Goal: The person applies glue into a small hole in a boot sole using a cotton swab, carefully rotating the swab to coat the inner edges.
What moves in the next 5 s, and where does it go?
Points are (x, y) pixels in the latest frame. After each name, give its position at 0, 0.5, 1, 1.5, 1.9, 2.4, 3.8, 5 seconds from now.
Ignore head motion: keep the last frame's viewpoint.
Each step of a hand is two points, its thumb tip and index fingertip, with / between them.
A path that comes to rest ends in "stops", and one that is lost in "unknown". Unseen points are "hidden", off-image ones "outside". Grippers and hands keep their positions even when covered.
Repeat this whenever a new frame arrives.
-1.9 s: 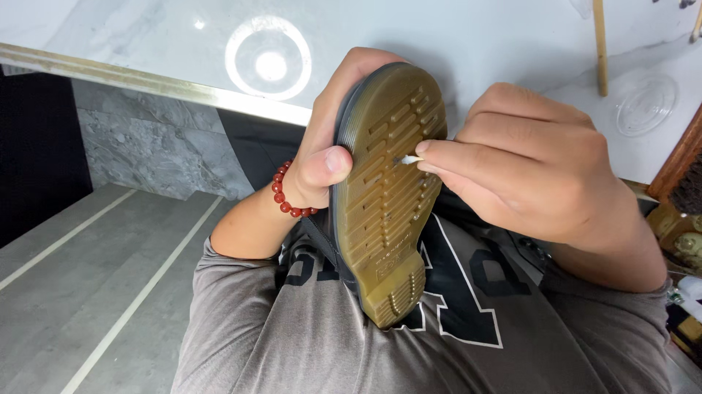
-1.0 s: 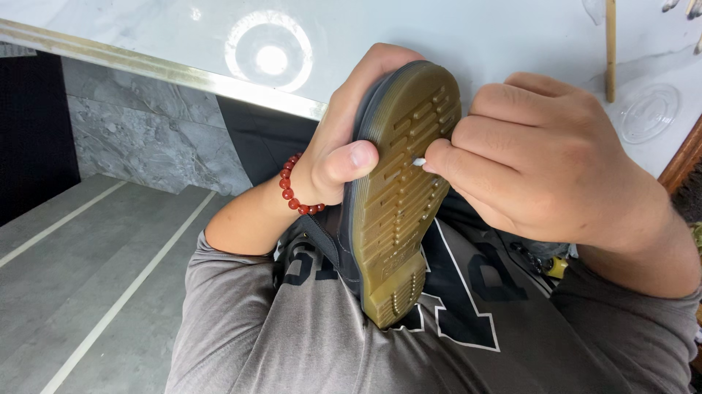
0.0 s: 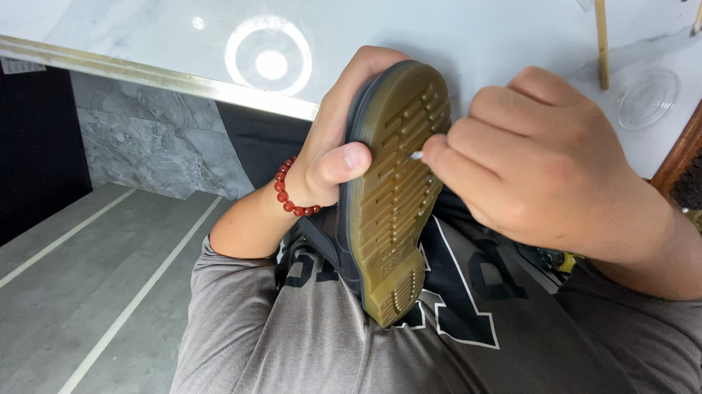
black boot with amber sole: (392, 190) (390, 191) (392, 195) (390, 195) (391, 190) (394, 187) (387, 170) (390, 165)
wooden cotton swab: (419, 155) (394, 174) (408, 165) (405, 168) (401, 170) (402, 170) (411, 176) (442, 198)
left hand: (361, 154)/(411, 74) (359, 150)/(412, 72) (364, 151)/(411, 76) (363, 153)/(412, 76) (363, 156)/(412, 75) (361, 154)/(409, 74) (342, 191)/(387, 77) (359, 172)/(392, 73)
right hand: (441, 149)/(434, 147) (429, 174)/(417, 160) (438, 167)/(425, 157) (432, 171)/(425, 156) (434, 174)/(424, 158) (436, 175)/(430, 158) (404, 173)/(414, 162) (406, 180)/(426, 166)

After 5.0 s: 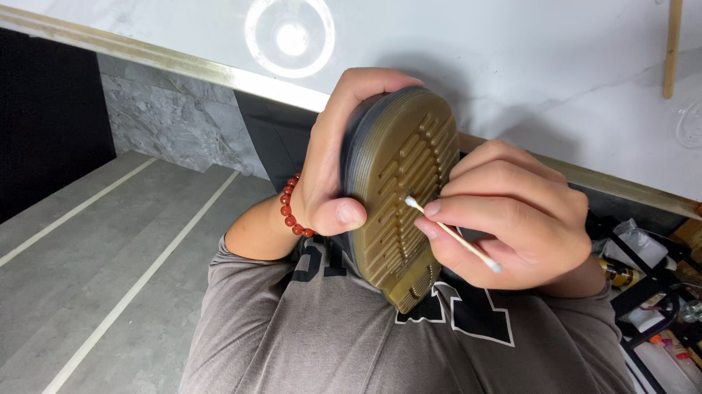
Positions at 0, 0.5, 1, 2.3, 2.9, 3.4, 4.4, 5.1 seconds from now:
black boot with amber sole: (397, 197) (401, 191) (394, 183) (392, 182) (393, 181) (393, 181) (392, 183) (390, 189)
wooden cotton swab: (453, 234) (477, 189) (473, 178) (457, 210) (450, 230) (460, 213) (463, 195) (447, 213)
left hand: (359, 213)/(405, 82) (363, 205)/(404, 81) (361, 195)/(400, 78) (356, 193)/(400, 76) (361, 192)/(406, 72) (360, 193)/(403, 76) stops
right hand: (414, 208)/(438, 199) (422, 181)/(441, 173) (420, 174)/(433, 168) (417, 178)/(427, 172) (411, 186)/(421, 182) (421, 173)/(433, 168) (418, 168)/(430, 164) (410, 174)/(419, 170)

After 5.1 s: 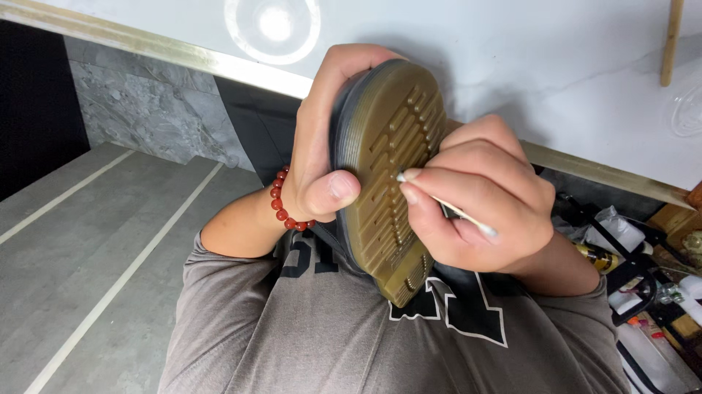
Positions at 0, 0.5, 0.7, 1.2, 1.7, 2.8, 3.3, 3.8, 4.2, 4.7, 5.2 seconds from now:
black boot with amber sole: (387, 180) (392, 185) (379, 189) (376, 191) (389, 196) (394, 187) (396, 196) (400, 197) (400, 199) (402, 199) (390, 185)
wooden cotton swab: (446, 205) (451, 204) (475, 154) (522, 166) (444, 200) (464, 180) (456, 197) (622, 103) (607, 110) (561, 95) (558, 72)
left hand: (350, 183)/(392, 59) (353, 184)/(396, 60) (335, 188)/(383, 67) (303, 190)/(373, 68) (323, 192)/(386, 72) (352, 195)/(396, 60) (355, 187)/(401, 62) (354, 175)/(395, 74) (345, 170)/(389, 75) (345, 175)/(384, 72) (318, 160)/(375, 78)
right hand: (407, 164)/(417, 159) (408, 166)/(417, 164) (430, 146)/(440, 139) (481, 157)/(489, 146) (401, 181)/(422, 177) (417, 184)/(429, 184) (416, 176)/(430, 175) (590, 85)/(604, 82) (575, 96)/(600, 91) (544, 85)/(569, 83) (556, 86)/(571, 75)

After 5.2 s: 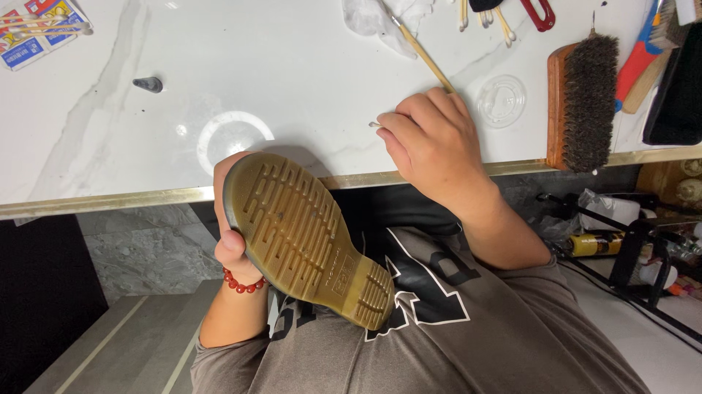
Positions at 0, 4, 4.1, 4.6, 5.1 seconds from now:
black boot with amber sole: (301, 239) (292, 259) (294, 260) (272, 254) (269, 249)
wooden cotton swab: hidden hidden hidden (353, 232) (340, 252)
left hand: (232, 240)/(266, 173) (236, 246)/(270, 167) (246, 255)/(272, 171) (219, 271)/(258, 173) (219, 275)/(254, 174)
right hand: (382, 132)/(383, 123) (543, 9)/(538, 14) (450, 128)/(447, 129) (349, 228)/(347, 222) (343, 246)/(341, 236)

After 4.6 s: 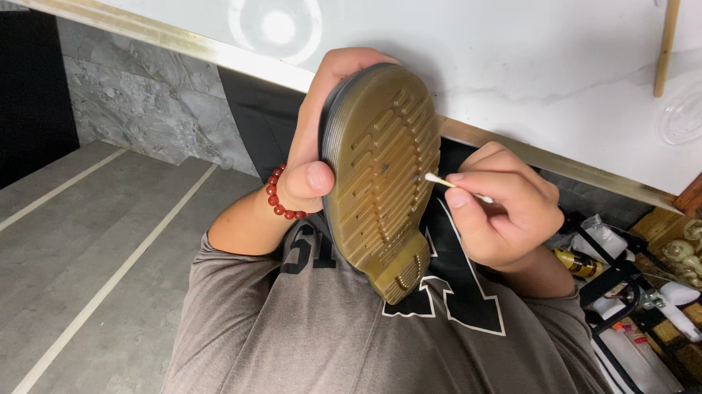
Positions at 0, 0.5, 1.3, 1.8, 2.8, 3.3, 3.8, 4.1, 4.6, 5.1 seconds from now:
black boot with amber sole: (381, 181) (379, 173) (381, 171) (385, 166) stops
wooden cotton swab: (457, 188) (428, 203) (405, 218) (400, 225) (418, 200) (405, 212) (407, 215) (404, 217) (406, 213) (411, 203)
left hand: (326, 179)/(387, 64) (322, 183)/(381, 63) (325, 182)/(382, 63) (335, 180)/(388, 59) (337, 174)/(391, 62) (334, 179)/(390, 63) (334, 181)/(388, 63) (344, 181)/(394, 63) stops
right hand: (451, 180)/(458, 173) (431, 197)/(442, 187) (405, 210)/(413, 198) (405, 220)/(410, 202) (420, 205)/(425, 191) (414, 213)/(417, 200) (414, 222)/(422, 201) (416, 228)/(421, 202) (408, 214)/(423, 200) (410, 209)/(429, 195)

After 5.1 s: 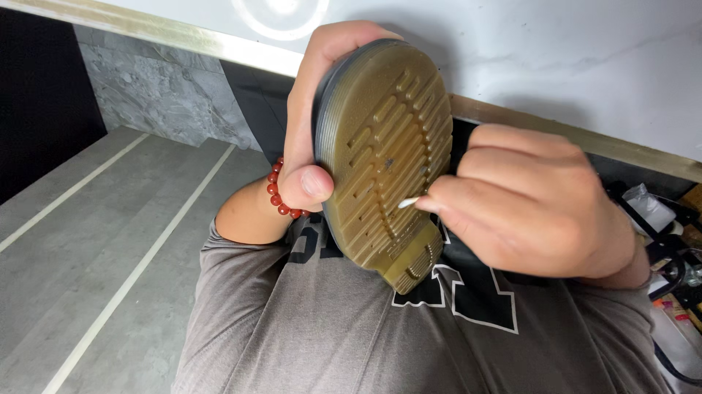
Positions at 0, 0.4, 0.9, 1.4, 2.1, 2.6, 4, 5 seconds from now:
black boot with amber sole: (384, 164) (391, 163) (390, 161) (387, 159) (387, 161) (386, 159) (381, 188) (371, 206)
wooden cotton swab: (412, 201) (418, 201) (413, 212) (414, 206) (418, 211) (399, 226) (437, 216) (434, 194)
left hand: (327, 191)/(381, 41) (335, 186)/(384, 37) (329, 189)/(379, 34) (327, 189)/(377, 34) (329, 187)/(381, 37) (331, 184)/(382, 35) (323, 173)/(375, 35) (308, 178)/(365, 32)
right hand: (411, 207)/(431, 193) (417, 205)/(434, 196) (417, 211)/(431, 199) (419, 205)/(434, 198) (422, 205)/(431, 196) (411, 211)/(417, 202) (412, 197)/(419, 197) (407, 188)/(412, 191)

